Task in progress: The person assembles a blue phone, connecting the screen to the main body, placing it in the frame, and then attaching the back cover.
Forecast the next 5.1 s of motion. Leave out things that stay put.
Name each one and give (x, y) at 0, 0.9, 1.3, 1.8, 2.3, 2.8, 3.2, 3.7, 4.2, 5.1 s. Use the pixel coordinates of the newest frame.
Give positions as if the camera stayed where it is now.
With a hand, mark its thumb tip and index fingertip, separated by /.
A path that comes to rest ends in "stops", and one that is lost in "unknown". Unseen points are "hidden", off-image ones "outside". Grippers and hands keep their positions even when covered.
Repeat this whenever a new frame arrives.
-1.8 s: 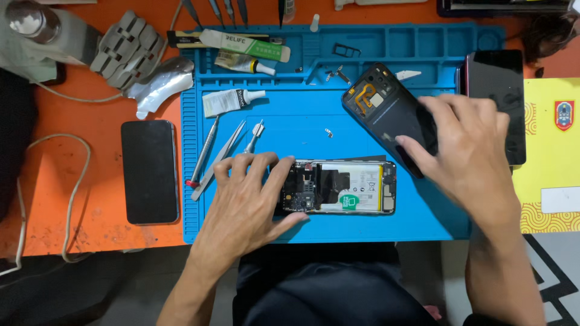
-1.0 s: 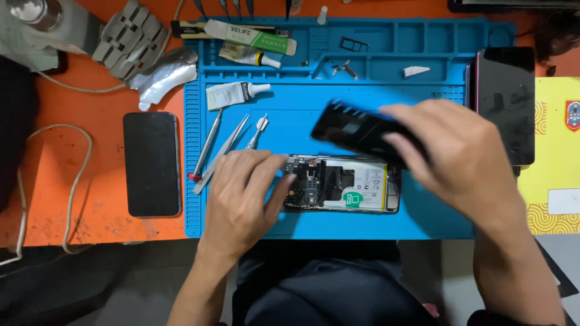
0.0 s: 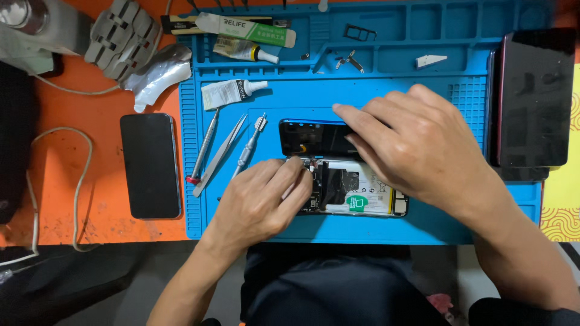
blue phone back cover: (335, 139) (340, 136) (339, 136) (336, 138) (335, 140) (335, 131) (337, 129) (355, 133) (358, 129) (356, 113)
left hand: (301, 174)/(306, 178) (313, 167)/(313, 168) (311, 171)/(317, 166) (315, 189)/(312, 185) (308, 185)/(314, 170) (292, 165)/(299, 140) (285, 147)/(283, 96) (279, 151)/(293, 129) (280, 152)/(297, 137) (286, 145)/(298, 130)
right hand: (353, 136)/(342, 114) (349, 127)/(340, 110) (351, 125)/(341, 110) (353, 125)/(340, 114) (352, 126)/(340, 117) (347, 134)/(337, 98) (349, 132)/(343, 99) (398, 98)/(389, 74) (355, 115)/(340, 106) (336, 126)/(359, 131)

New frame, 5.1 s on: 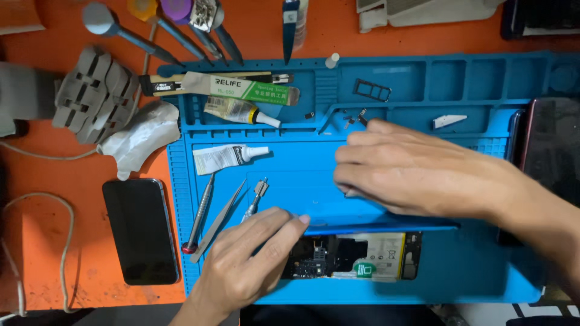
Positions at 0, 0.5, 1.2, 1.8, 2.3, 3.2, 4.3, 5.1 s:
blue phone back cover: (376, 227) (364, 201) (363, 191) (355, 183) stops
tiny metal connector bracket: (349, 193) hidden hidden hidden hidden hidden (338, 289) (329, 292)
left hand: (293, 237)/(306, 223) (280, 226)/(298, 201) (285, 227)/(293, 200) (286, 211)/(286, 177) (283, 224)/(284, 208) (300, 285)/(299, 271) (334, 300)/(330, 300) (325, 294)/(323, 300)
right hand: (345, 198)/(370, 202) (373, 276)/(372, 262) (353, 273)/(347, 270) (372, 246)/(367, 218) (371, 250)/(372, 239) (347, 263)/(351, 260) (346, 294)/(345, 291) (332, 304)/(341, 296)

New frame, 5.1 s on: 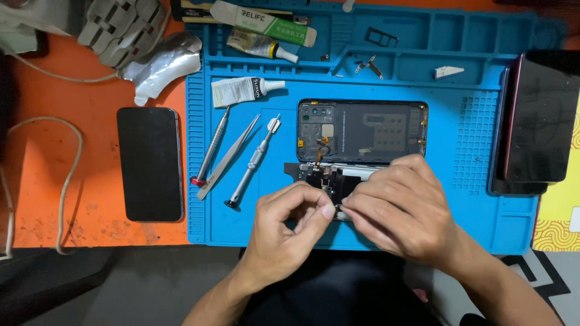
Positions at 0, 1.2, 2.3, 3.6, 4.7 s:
silver screwdriver with black cap: (255, 161) (255, 161) (255, 161) (260, 152) (308, 196)
tiny metal connector bracket: (338, 208) (326, 169) stops
left hand: (333, 212)/(331, 220) (312, 191)/(316, 177) (312, 192)/(321, 172) (256, 177)/(244, 179) (325, 209)/(282, 180)
right hand: (342, 214)/(350, 208) (336, 174)/(340, 169) (350, 182)/(339, 172) (355, 208)/(352, 191) (367, 208)/(367, 199)

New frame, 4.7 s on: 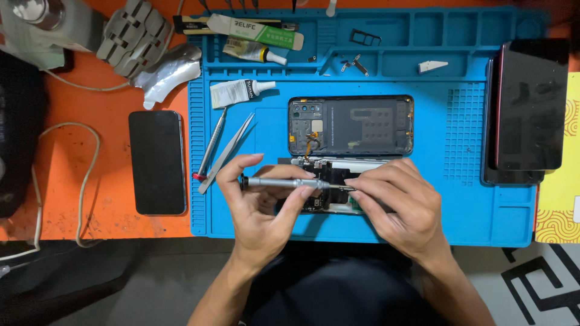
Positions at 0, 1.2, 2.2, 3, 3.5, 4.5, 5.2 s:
silver screwdriver with black cap: (292, 183) (222, 169) (242, 157) (222, 167) (248, 170) (257, 173) (296, 163)
left hand: (309, 195)/(266, 167) (244, 166)/(192, 159) (261, 163)/(220, 162) (243, 169)/(194, 162) (268, 175)/(232, 163) (277, 176)/(248, 158) (309, 171)/(284, 160)
right hand: (352, 196)/(352, 188) (335, 194)/(342, 174) (351, 181)/(360, 146) (348, 195)/(345, 172) (324, 207)/(320, 190) stops

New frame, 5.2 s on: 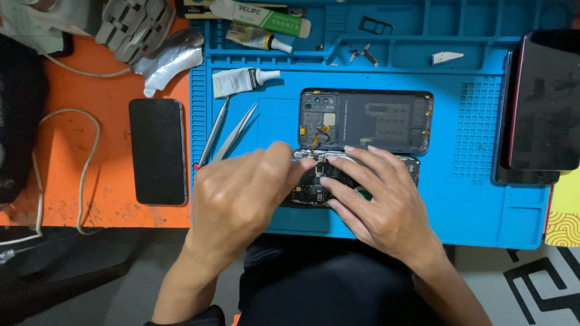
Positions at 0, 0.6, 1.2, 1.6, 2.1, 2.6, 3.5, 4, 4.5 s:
silver screwdriver with black cap: (299, 159) hidden hidden (264, 159) (272, 149) (279, 133) (281, 137) hidden hidden
left hand: (312, 167)/(286, 156) (285, 181)/(299, 158) (294, 173)/(286, 172) (289, 164)/(267, 146) (301, 152)/(266, 133) (312, 137)/(272, 117) (311, 138)/(274, 122) (343, 157)/(312, 175) (349, 148)/(356, 147)
right hand: (329, 203)/(325, 184) (331, 200)/(329, 171) (328, 200)/(329, 170) (329, 200)/(330, 171) (330, 201)/(331, 172) (331, 201)/(331, 175) (331, 201)/(331, 176) (330, 199)/(332, 174) (332, 203)/(336, 181)

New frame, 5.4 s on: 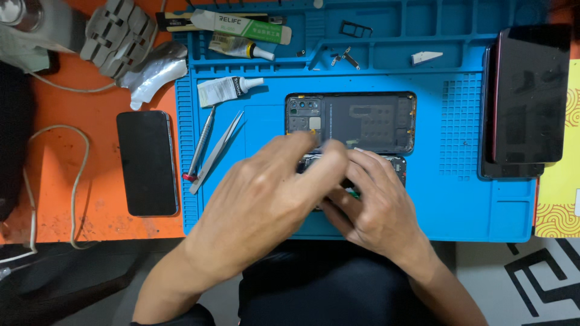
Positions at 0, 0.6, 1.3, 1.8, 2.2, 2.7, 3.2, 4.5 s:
blue phone back cover: (351, 122) (351, 122) (351, 122) (351, 122) (351, 124) (348, 120) (354, 126) (335, 128)
silver screwdriver with black cap: hidden hidden (251, 131) (262, 106) (262, 106) (262, 106) hidden hidden
left hand: (316, 173)/(332, 156) (323, 193)/(346, 183) (247, 154)/(249, 155) (267, 136)/(268, 130) (290, 117)/(286, 98) (285, 100)/(296, 90) (291, 110)/(298, 97) (291, 109)/(299, 100)
right hand: (318, 204)/(329, 184) (321, 206)/(331, 187) (316, 205)/(316, 180) (361, 173)/(357, 150) (375, 161)/(372, 107) (366, 149)/(377, 119) (341, 161)/(348, 155) (348, 142)/(351, 136)

